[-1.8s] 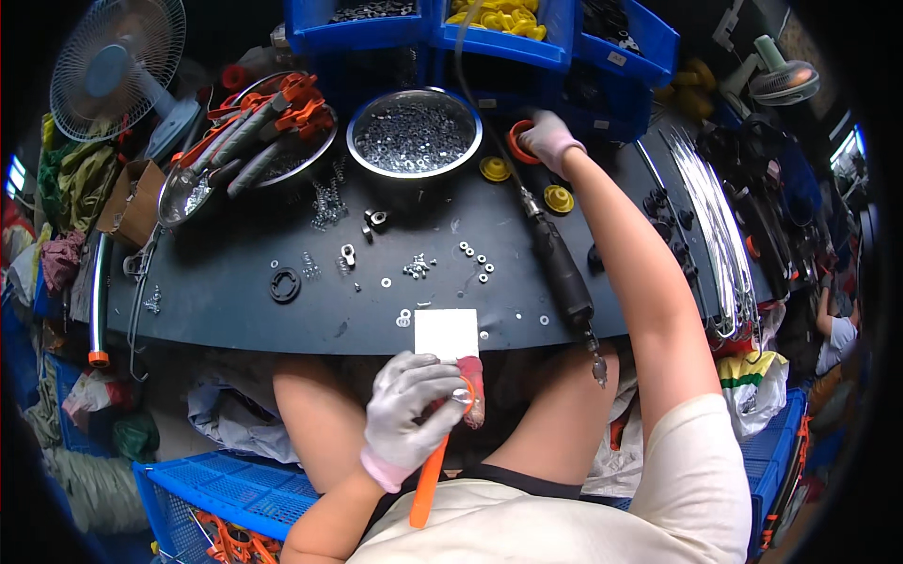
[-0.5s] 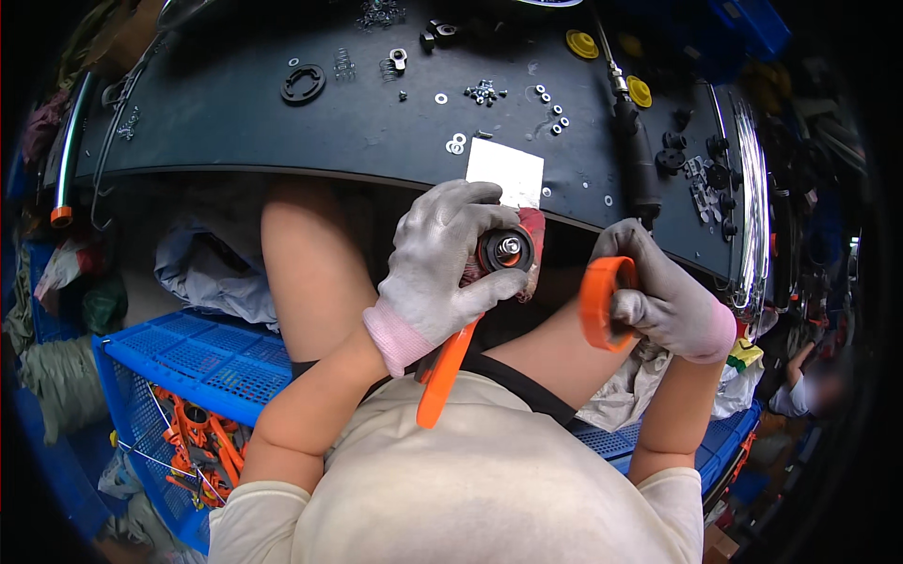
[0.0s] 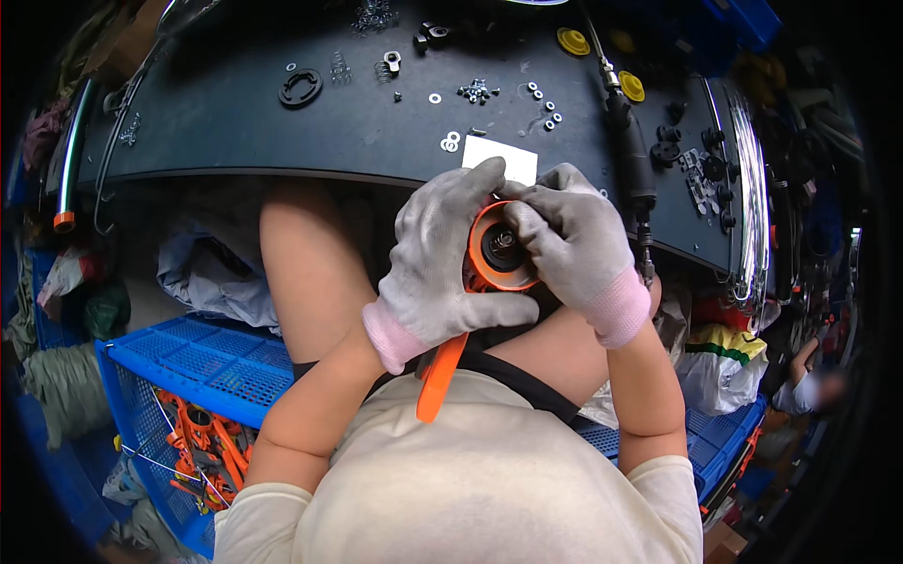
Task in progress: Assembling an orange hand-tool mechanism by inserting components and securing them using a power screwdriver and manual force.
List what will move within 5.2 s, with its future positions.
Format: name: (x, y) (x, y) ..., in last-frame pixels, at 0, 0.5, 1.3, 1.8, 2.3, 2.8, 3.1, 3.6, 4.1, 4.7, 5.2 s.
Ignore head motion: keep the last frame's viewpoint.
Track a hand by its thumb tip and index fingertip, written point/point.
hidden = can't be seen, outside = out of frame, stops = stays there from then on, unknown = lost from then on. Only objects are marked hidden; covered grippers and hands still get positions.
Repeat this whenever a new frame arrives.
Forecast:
black flanged disc nut: (665, 154) (665, 154) (668, 164) (546, 229) (710, 168) hidden hidden hidden hidden hidden hidden
black disc nut with holes: (669, 135) (669, 135) (669, 135) (669, 135) (669, 135) (647, 142) (524, 212) (509, 237) (515, 238) (515, 243) (508, 245)
black pneumatic screwdriver: (631, 148) (631, 148) (631, 148) (631, 148) (631, 148) (631, 148) (631, 148) (631, 148) (631, 148) (754, 209) (692, 182)
left hand: (528, 302)/(495, 179) (522, 274)/(517, 204) (514, 291)/(491, 209) (522, 285)/(503, 201) (518, 304)/(489, 212) (523, 302)/(491, 208) (524, 282)/(503, 195) (537, 291)/(506, 196) (521, 284)/(498, 193) (518, 285)/(496, 195) (515, 289)/(498, 195)
right hand: (516, 210)/(510, 196) (572, 235)/(558, 217) (673, 165)/(672, 150) (551, 242)/(554, 206) (696, 165)/(702, 164) (630, 174)/(649, 152) (552, 247)/(542, 205) (552, 288)/(519, 256) (621, 211)/(608, 182) (806, 201)/(767, 123) (760, 175)/(724, 81)

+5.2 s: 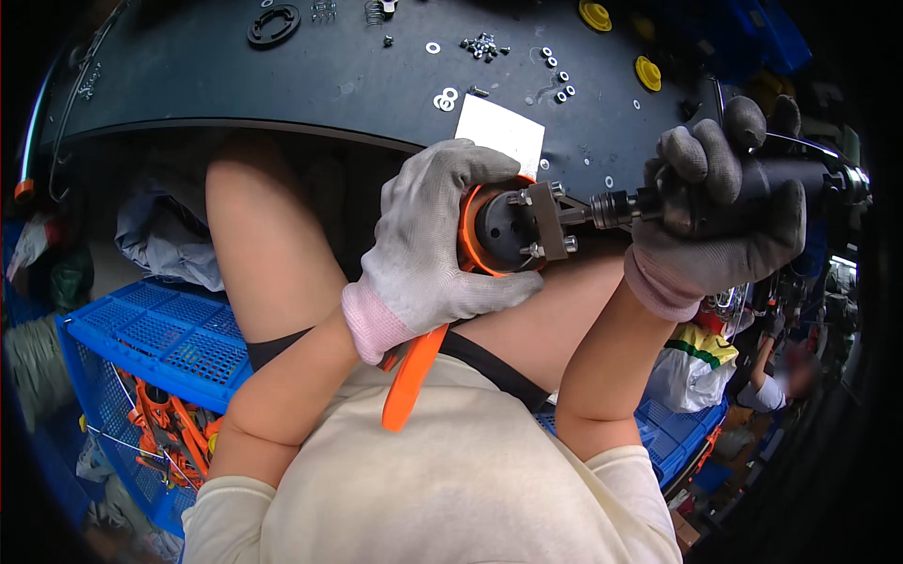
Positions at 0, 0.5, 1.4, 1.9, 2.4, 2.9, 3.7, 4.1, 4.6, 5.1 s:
orange caulking gun with grey grip: (439, 324) (439, 323) (437, 323) (463, 309) (466, 287) (466, 287) (466, 287) (466, 287) (466, 287) (450, 308)
black pneumatic screwdriver: (727, 197) (730, 186) (762, 210) (724, 144) (668, 163) stops
yellow plunger disc: (648, 73) (648, 73) (648, 73) (648, 73) (648, 73) (648, 73) (690, 120) (636, 213) (614, 222) (524, 223)
small steel washer: hidden hidden hidden hidden hidden hidden (429, 75) (408, 65) hidden hidden
left hand: (505, 277)/(501, 168) (517, 267)/(507, 168) (535, 259)/(511, 169) (515, 253)/(481, 165) (418, 235)/(414, 221) (408, 238)/(402, 226) (431, 111)/(427, 102) (419, 68)/(416, 61) (526, 257)/(545, 245) (524, 247)/(561, 189)
right hand: (802, 215)/(783, 107) (809, 241)/(761, 48) (778, 223)/(772, 60) (689, 155)/(713, 129) (464, 292)/(460, 246) (493, 299)/(494, 270) (683, 125)/(697, 103) (627, 222)/(647, 187) (602, 241)/(628, 191) (597, 172)/(599, 133)

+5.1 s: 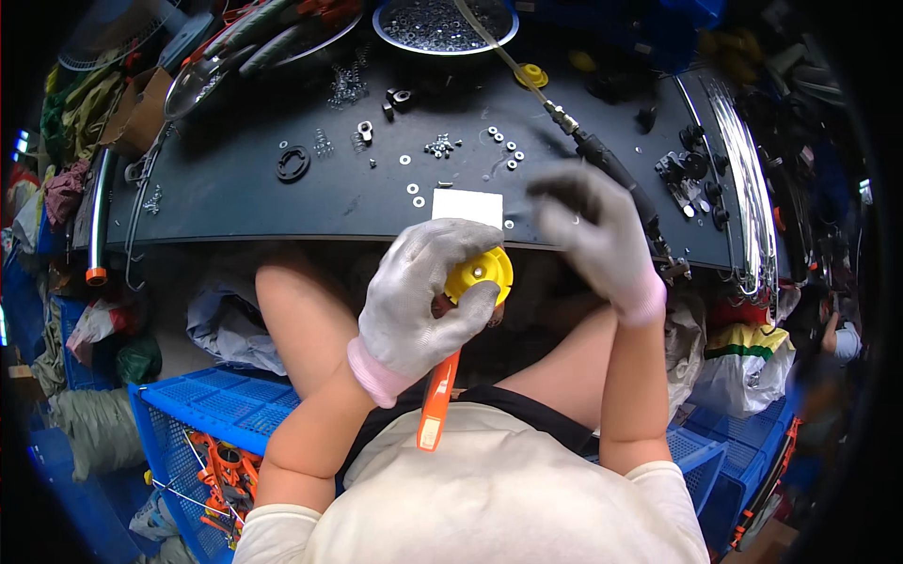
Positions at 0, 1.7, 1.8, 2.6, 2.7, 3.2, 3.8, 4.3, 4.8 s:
orange caulking gun with grey grip: (450, 352) (465, 359) (463, 360) (466, 356) (461, 358) (484, 375) (439, 520) (237, 529) hidden
orange ring cup: (471, 286) (486, 293) (485, 293) (491, 314) (491, 318) (496, 336) (417, 540) hidden hidden
yellow plunger disc: (480, 275) (487, 277) (486, 276) (503, 266) (497, 270) hidden hidden hidden hidden
left hand: (482, 292)/(488, 242) (511, 307)/(488, 240) (512, 308)/(490, 238) (500, 302)/(487, 241) (502, 302)/(487, 241) (340, 308)/(330, 266) unknown
right hand: (534, 217)/(529, 185) (525, 291)/(504, 258) (524, 295)/(501, 261) (507, 302)/(522, 230) (526, 296)/(542, 245) (530, 324)/(503, 264) (626, 270)/(594, 237) (282, 519)/(230, 513) (479, 385)/(471, 366)

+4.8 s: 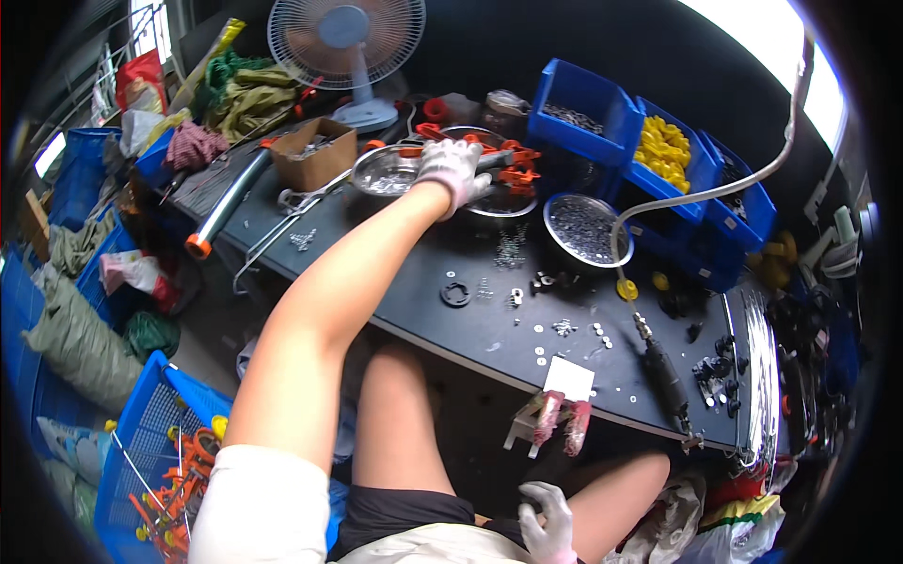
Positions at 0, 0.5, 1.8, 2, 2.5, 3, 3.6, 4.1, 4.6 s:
orange caulking gun handle with grey grip: (497, 161) (494, 171) (427, 390) (422, 392) (493, 379) (543, 393) (518, 408) (554, 390) (542, 391)
steel coil spring: hidden hidden hidden (474, 290) (509, 404) (552, 423) (515, 431) (560, 421) hidden
silver metal release lever: hidden hidden hidden hidden hidden hidden (709, 388) (580, 450) (552, 430)
left hand: (485, 182)/(474, 153) (476, 264)/(475, 256) (421, 387)/(431, 360) (416, 389)/(425, 362) (493, 406)/(491, 383) (537, 426)/(539, 409) (521, 423)/(517, 420) (551, 418)/(551, 405) (543, 421)/(538, 404)
right hand: (529, 506)/(528, 490) (558, 449)/(562, 405) (475, 321)/(483, 295) (455, 318)/(464, 295) (508, 417)/(514, 401) (565, 433)/(569, 430) (700, 391)/(713, 389) (583, 454)/(581, 444) (567, 427)/(558, 433)

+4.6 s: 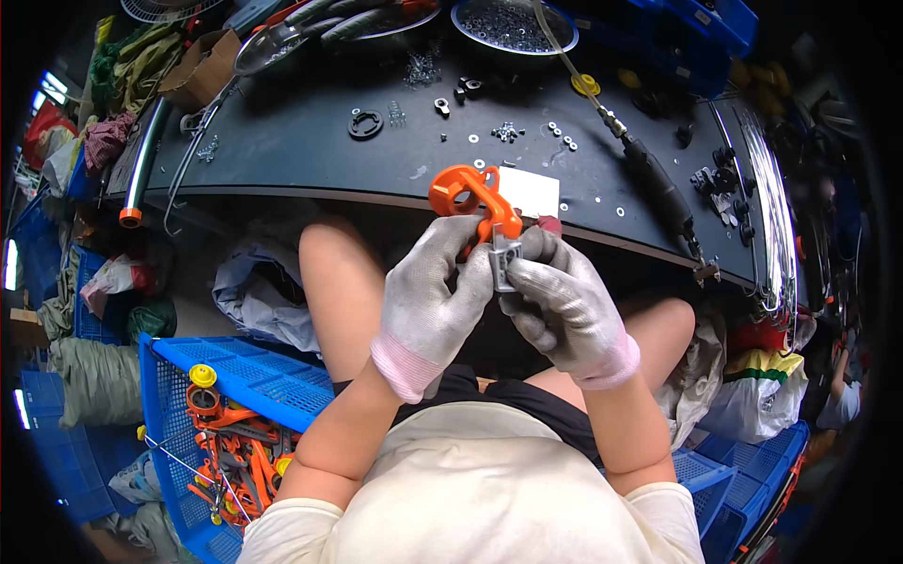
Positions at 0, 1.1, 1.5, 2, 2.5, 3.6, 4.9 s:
orange caulking gun handle with grey grip: (480, 211) (380, 231) (484, 214) (550, 250) (566, 145) (573, 179) (578, 211)
silver metal release lever: (504, 262) (407, 264) (511, 267) (560, 206) (593, 162) (577, 248) (602, 263)
small metal push plate: (442, 106) (421, 96) hidden hidden hidden hidden hidden
left hand: (488, 251)/(483, 231) (424, 290)/(390, 229) (498, 285)/(528, 177) (550, 320)/(609, 222) (596, 191)/(583, 144) (584, 260)/(616, 174) (568, 278)/(629, 167)
right hand: (517, 256)/(513, 265) (429, 109)/(426, 95) (540, 240)/(537, 220) (589, 293)/(600, 277) (635, 174)/(629, 166) (616, 228)/(616, 205) (617, 232)/(632, 214)

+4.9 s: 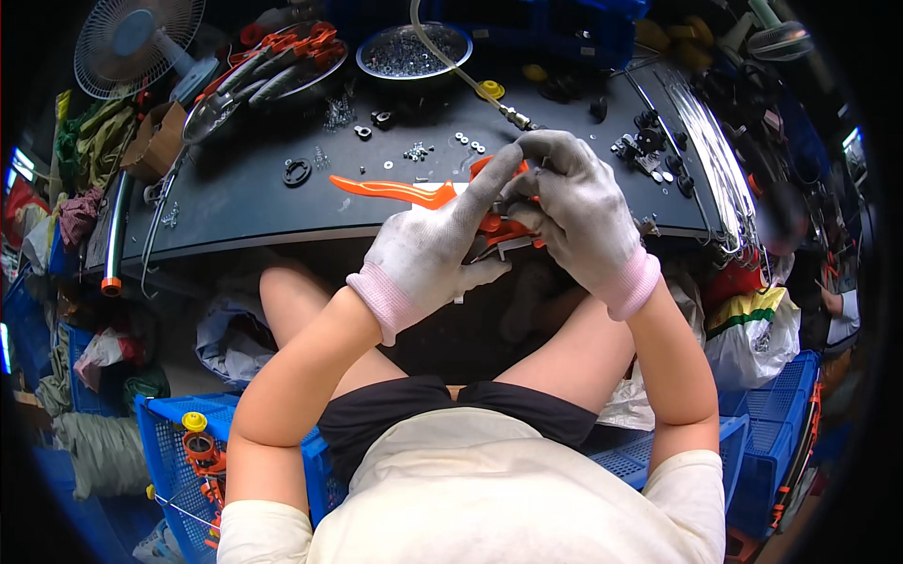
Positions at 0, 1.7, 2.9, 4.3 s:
orange caulking gun handle with grey grip: (473, 204) (344, 268) (373, 154) (348, 239)
silver metal release lever: (508, 245) (365, 292) (388, 197) (402, 240)
long hooked steel rod: hidden (731, 182) (498, 245) (434, 248)
left hand: (486, 269)/(506, 151) (374, 315)/(359, 248) (404, 212)/(385, 136) (386, 274)/(406, 158)
right hand: (516, 214)/(525, 194) (723, 280)/(708, 274) (520, 313)/(500, 261) (420, 229)/(387, 239)

